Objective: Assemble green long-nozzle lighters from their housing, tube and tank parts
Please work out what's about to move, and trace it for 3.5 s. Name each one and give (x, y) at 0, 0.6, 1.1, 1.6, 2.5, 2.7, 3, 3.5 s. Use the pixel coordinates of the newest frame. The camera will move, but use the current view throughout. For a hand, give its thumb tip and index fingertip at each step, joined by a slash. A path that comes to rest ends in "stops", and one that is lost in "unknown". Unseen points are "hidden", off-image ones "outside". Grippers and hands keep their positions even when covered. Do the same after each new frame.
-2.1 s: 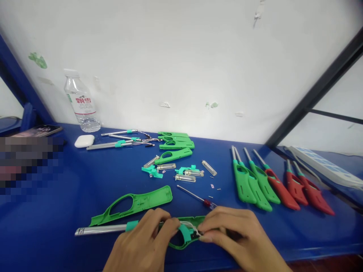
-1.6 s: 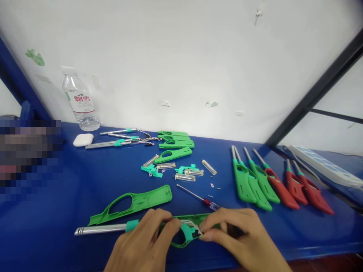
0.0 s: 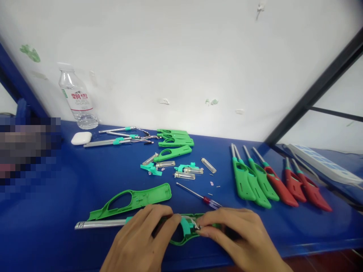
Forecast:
left hand: (157, 227)/(178, 218) (153, 226)/(178, 218) (152, 227)/(177, 216) (166, 226)/(180, 222) (171, 230)/(181, 221) stops

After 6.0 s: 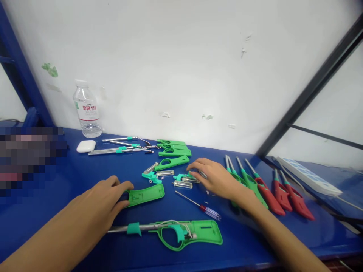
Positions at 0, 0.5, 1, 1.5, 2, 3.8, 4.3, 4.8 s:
clear fuel tank: (190, 180) (191, 180) (205, 167) (221, 185) (219, 190) (214, 198) (210, 191) (206, 191)
small metal valve lever: (208, 193) (208, 193) (208, 193) (208, 193) (206, 191) (188, 197) (184, 193) (180, 189)
left hand: (123, 191)/(134, 193) (132, 197)/(145, 195) (139, 195)/(154, 193) (140, 190)/(151, 196) (150, 193)/(161, 197) unknown
right hand: (191, 174)/(188, 171) (191, 181)/(190, 176) (203, 169)/(203, 170) (215, 185)/(211, 187) (208, 189)/(207, 194) (187, 193)/(189, 199) (213, 173)/(194, 174) (210, 178)/(208, 179)

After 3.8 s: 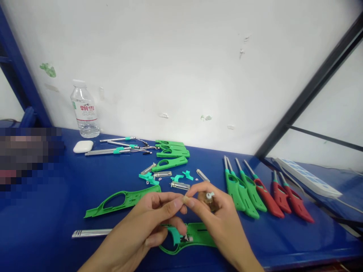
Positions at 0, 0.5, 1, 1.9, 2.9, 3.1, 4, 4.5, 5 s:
clear fuel tank: (209, 200) (206, 193) (202, 193) (204, 190) (188, 200) stops
small metal valve lever: (184, 199) (179, 195) (176, 191) (173, 188) (178, 198) (179, 198) (179, 199) (179, 199) (181, 202)
right hand: (183, 195)/(185, 202) (210, 175)/(190, 175) (206, 179)/(205, 181) (207, 183)/(214, 178) (183, 198)/(177, 196) (183, 199)/(178, 197) (181, 200)/(177, 196) (183, 199)/(177, 190) (182, 203)/(182, 193)

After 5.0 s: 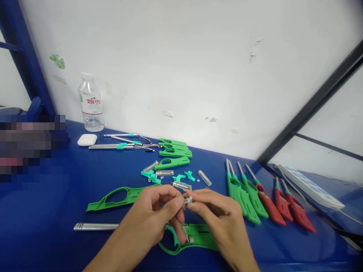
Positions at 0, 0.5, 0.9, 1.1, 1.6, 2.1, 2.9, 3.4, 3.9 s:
clear fuel tank: (191, 201) (190, 203) (200, 194) (208, 197) (200, 226) (198, 230) (198, 230) (199, 229) (202, 223)
small metal valve lever: (185, 202) (184, 204) (191, 195) (199, 197) (191, 232) (188, 237) (188, 239) (189, 238) (192, 230)
left hand: (197, 196)/(184, 217) (194, 202)/(183, 215) (184, 196)/(180, 213) (170, 206)/(175, 215) (159, 222)/(170, 235) (156, 223)/(165, 233) (150, 229)/(166, 231) (153, 223)/(171, 220) (168, 208)/(180, 220)
right hand: (186, 202)/(187, 193) (186, 203)/(183, 201) (194, 195)/(185, 187) (198, 196)/(191, 197) (194, 226)/(183, 229) (195, 228)/(185, 231) (192, 224)/(186, 226) (192, 223)/(187, 225) (192, 221)/(186, 217)

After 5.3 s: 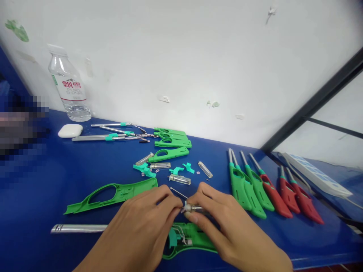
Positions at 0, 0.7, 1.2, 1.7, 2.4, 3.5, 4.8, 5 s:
left hand: (166, 207)/(176, 221) (167, 203)/(178, 217) (170, 202)/(176, 216) (171, 203)/(176, 219) (165, 205)/(177, 218) (162, 216)/(180, 215) (167, 206)/(179, 220) (167, 208)/(179, 222)
right hand: (189, 213)/(183, 217) (188, 209)/(179, 210) stops

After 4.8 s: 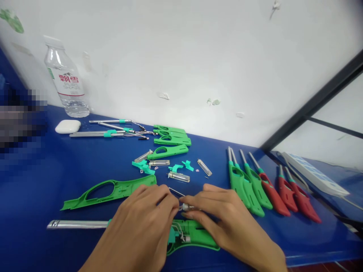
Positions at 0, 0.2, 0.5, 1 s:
clear fuel tank: (190, 207) (190, 208) (190, 209) (200, 218)
small metal valve lever: (181, 209) (182, 209) (182, 211) (183, 218)
left hand: (166, 203)/(177, 217) (166, 205)/(178, 219) (165, 204)/(177, 219) (140, 213)/(163, 220)
right hand: (185, 211)/(176, 209) (185, 212)/(176, 209) (184, 213)/(175, 209) (188, 227)/(181, 211)

